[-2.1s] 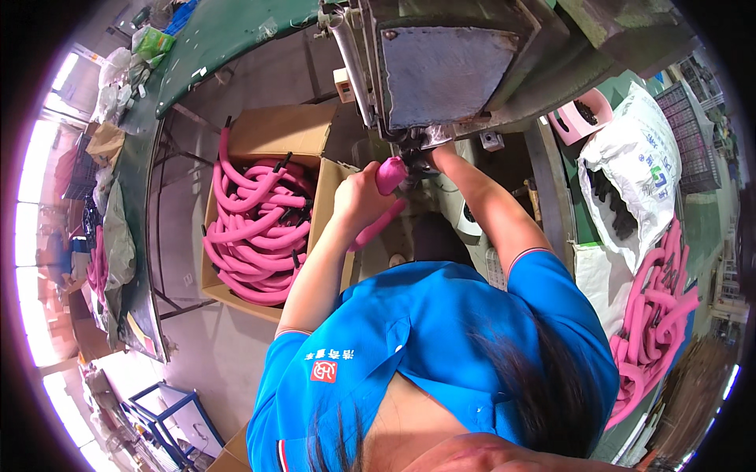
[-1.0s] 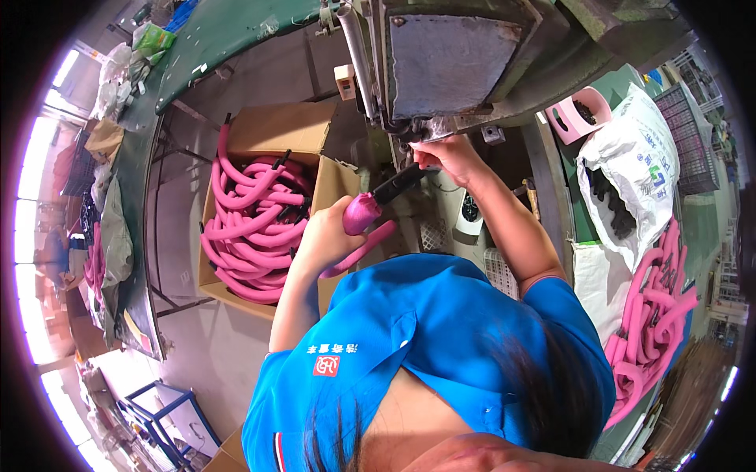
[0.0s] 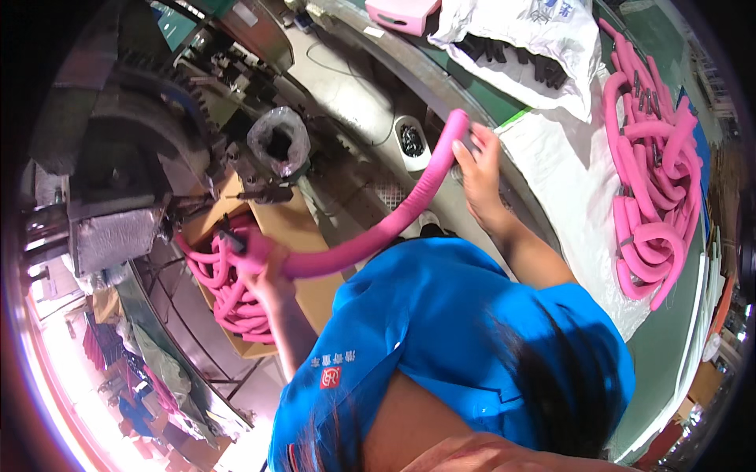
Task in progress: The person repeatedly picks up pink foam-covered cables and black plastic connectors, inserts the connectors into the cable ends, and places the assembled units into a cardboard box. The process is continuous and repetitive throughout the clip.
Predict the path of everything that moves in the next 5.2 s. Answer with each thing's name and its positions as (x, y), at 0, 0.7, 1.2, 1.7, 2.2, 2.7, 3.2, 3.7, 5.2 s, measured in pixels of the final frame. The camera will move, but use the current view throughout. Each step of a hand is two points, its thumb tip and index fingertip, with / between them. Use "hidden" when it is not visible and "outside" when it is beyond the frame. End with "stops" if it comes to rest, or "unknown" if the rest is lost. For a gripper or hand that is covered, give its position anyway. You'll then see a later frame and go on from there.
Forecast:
pink foam-covered tube: (352, 251) (400, 209) (409, 219) (365, 249) (368, 270) (361, 270) (353, 255) (359, 268) (383, 252)
black plastic connector: (233, 241) (288, 181) (349, 128) (350, 108) (365, 107) (339, 110) (346, 100) (381, 145) (406, 169)
left hand: (280, 248)/(262, 236) (393, 186)/(309, 107) (444, 246)/(388, 193) (395, 264)/(337, 216) (406, 289)/(353, 238) (403, 283)/(347, 229) (381, 272)/(350, 231) (325, 208)/(292, 141) (404, 270)/(392, 229)
right hand: (457, 144)/(472, 129) (408, 266)/(408, 252) (397, 260)/(382, 226) (410, 276)/(367, 196) (358, 289)/(368, 236) (349, 280)/(365, 236) (363, 257)/(359, 217) (387, 267)/(384, 260) (465, 173)/(432, 176)

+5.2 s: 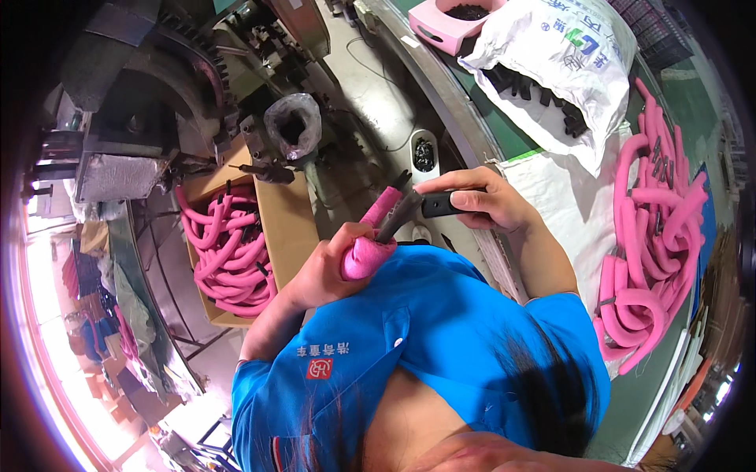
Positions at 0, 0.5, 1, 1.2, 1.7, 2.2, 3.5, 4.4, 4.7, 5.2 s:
pink foam-covered tube: (360, 254) (306, 263) (242, 273) (232, 270) (220, 226) (246, 223) (228, 261) (221, 276) (173, 314) (156, 257)
black plastic connector: (402, 181) (341, 184) (274, 200) (264, 202) (232, 176) hidden hidden (246, 196) (193, 224) hidden
black plastic connector: (442, 204) (391, 209) (308, 236) (292, 244) (272, 167) (272, 154) (253, 197) (229, 242) (154, 266) hidden
left hand: (376, 275)/(374, 234) (351, 295)/(342, 257) (305, 299)/(298, 269) (293, 289)/(287, 262) (262, 218)/(257, 192) (266, 205)/(257, 179) (252, 250)/(245, 222) (243, 281)/(232, 255) (174, 285)/(159, 279) (211, 247)/(197, 227)
right hand: (453, 197)/(424, 194) (388, 189)/(377, 208) (287, 215)/(311, 230) (274, 224)/(298, 234) (269, 130)/(281, 124) (273, 105)/(282, 102) (301, 129)/(299, 127) (308, 121)/(308, 115) (308, 114)/(309, 108) (266, 143)/(267, 136)

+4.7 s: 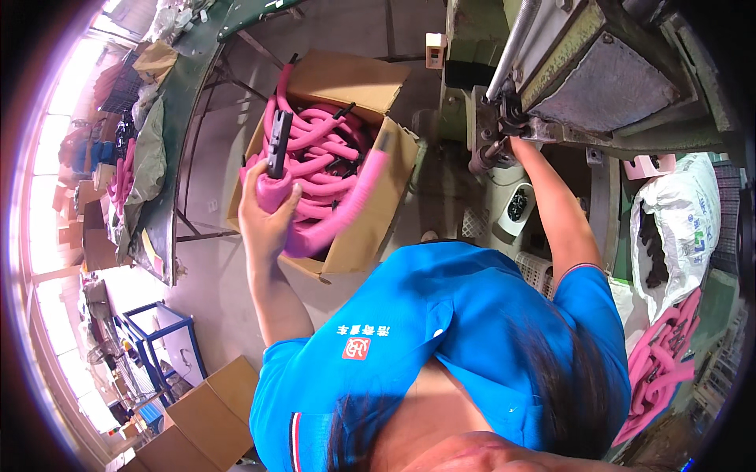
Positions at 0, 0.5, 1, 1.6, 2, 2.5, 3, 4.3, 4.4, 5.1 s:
pink foam-covered tube: (313, 238) (345, 145) (345, 145) hidden hidden hidden hidden hidden hidden hidden
pink foam-covered tube: hidden hidden hidden (614, 419) (618, 433) (634, 378) (595, 312) (554, 306) (547, 303) (462, 216)
black plastic connector: hidden hidden hidden hidden hidden hidden hidden (610, 295) (605, 290) (512, 196)
left hand: (297, 186)/(273, 163) (361, 172)/(363, 140) (409, 216)/(416, 191) (459, 249)/(468, 231) (516, 258)/(532, 247) (601, 356)/(611, 346) (599, 244)/(601, 224) (548, 317)/(561, 292) (542, 316)/(553, 291) (461, 228)/(466, 200)
right hand: (503, 120)/(505, 115) (516, 137)/(515, 130) (525, 127)/(524, 133) (609, 361)/(616, 371) (610, 417)/(618, 414) (631, 386)/(653, 350) (642, 270)/(642, 263) (630, 274)/(624, 267) (626, 268)/(619, 262) (526, 159)/(528, 182)

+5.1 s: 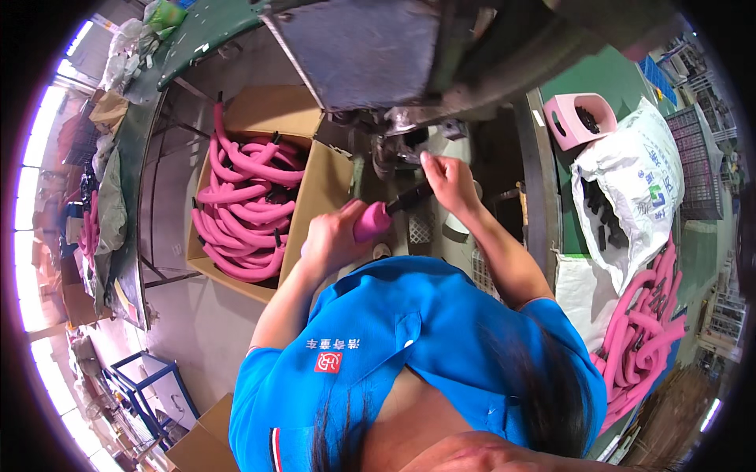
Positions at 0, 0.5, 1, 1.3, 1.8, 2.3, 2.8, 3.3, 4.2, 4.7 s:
pink foam-covered tube: (366, 224) (320, 222) (328, 214) (328, 215) (323, 221) (318, 239) (334, 230) (340, 267) (488, 226) (491, 272)
black plastic connector: (417, 195) (391, 146) (398, 149) (399, 151) (405, 151) (383, 166) (390, 182) (431, 286) (502, 251) (538, 231)
left hand: (369, 236)/(368, 208) (356, 192)/(359, 168) (356, 187)/(354, 163) (355, 188)/(354, 164) (347, 201)/(346, 176) (341, 222)/(334, 202) (345, 239)/(339, 220) (402, 290)/(394, 272) (422, 218)/(411, 195) (521, 263)/(529, 222)
right hand: (423, 156)/(434, 178) (402, 106)/(400, 108) (409, 117)/(414, 114) (415, 114)/(421, 106) (423, 119)/(427, 118) (394, 136)/(394, 131) (407, 126)/(408, 133) (450, 227)/(414, 242) (457, 284)/(456, 262) (440, 304)/(449, 279)

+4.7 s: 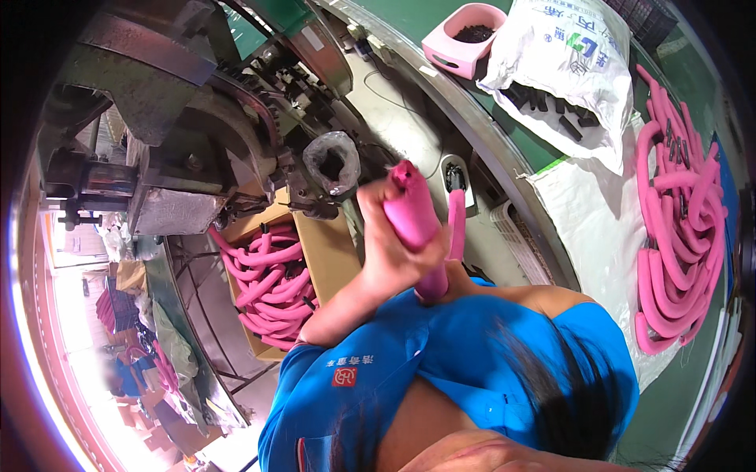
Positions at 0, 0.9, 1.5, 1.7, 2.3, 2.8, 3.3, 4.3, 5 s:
pink foam-covered tube: (425, 248) (375, 260) (376, 277) (345, 283) (276, 261) (302, 262) (299, 258) (294, 286) (325, 278)
black plastic connector: (455, 179) (406, 177) hidden hidden hidden hidden hidden hidden (383, 194)
black plastic connector: hidden hidden (424, 224) (401, 254) (316, 192) (312, 191) (325, 182) (306, 232) (334, 207)
left hand: (437, 226)/(396, 190) (384, 276)/(358, 240) (402, 307)/(397, 259) (400, 309)/(394, 268) (317, 249)/(302, 218) (311, 246)/(303, 211) (311, 245)/(302, 208) (301, 303)/(296, 259) (347, 301)/(314, 240)
right hand: (417, 297)/(414, 271) (571, 128)/(573, 128) (414, 221)/(406, 222) (389, 256)/(407, 244) (307, 163)/(303, 153) (317, 147)/(323, 140) (332, 153)/(337, 139) (294, 191)/(299, 186) (326, 298)/(315, 244)

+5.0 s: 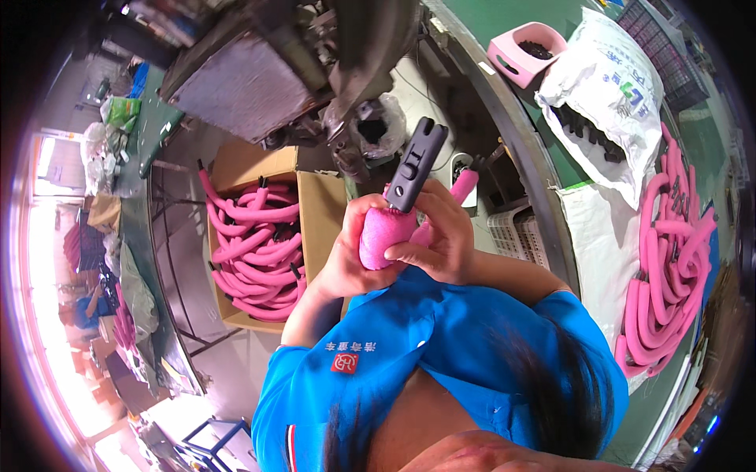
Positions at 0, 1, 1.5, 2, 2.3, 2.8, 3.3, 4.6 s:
pink foam-covered tube: (387, 238) (210, 312) hidden hidden hidden hidden hidden hidden
pink foam-covered tube: hidden hidden hidden (625, 317) (618, 276) (495, 247) (429, 245) (359, 234)
black plastic connector: (417, 163) (244, 218) hidden hidden hidden hidden hidden hidden
left hand: (398, 269)/(380, 194) (241, 275)/(227, 243) (376, 253)/(383, 232) (431, 230)/(444, 214) (508, 249)/(523, 233) (460, 245)/(454, 226) (439, 261)/(430, 231) (356, 247)/(351, 228)
right hand: (387, 261)/(391, 197) (461, 183)/(456, 181) (594, 225)/(604, 218) (629, 314)/(640, 311) (614, 256)/(625, 254) (580, 142)/(577, 139) (570, 124)/(571, 121) (374, 151)/(391, 179)

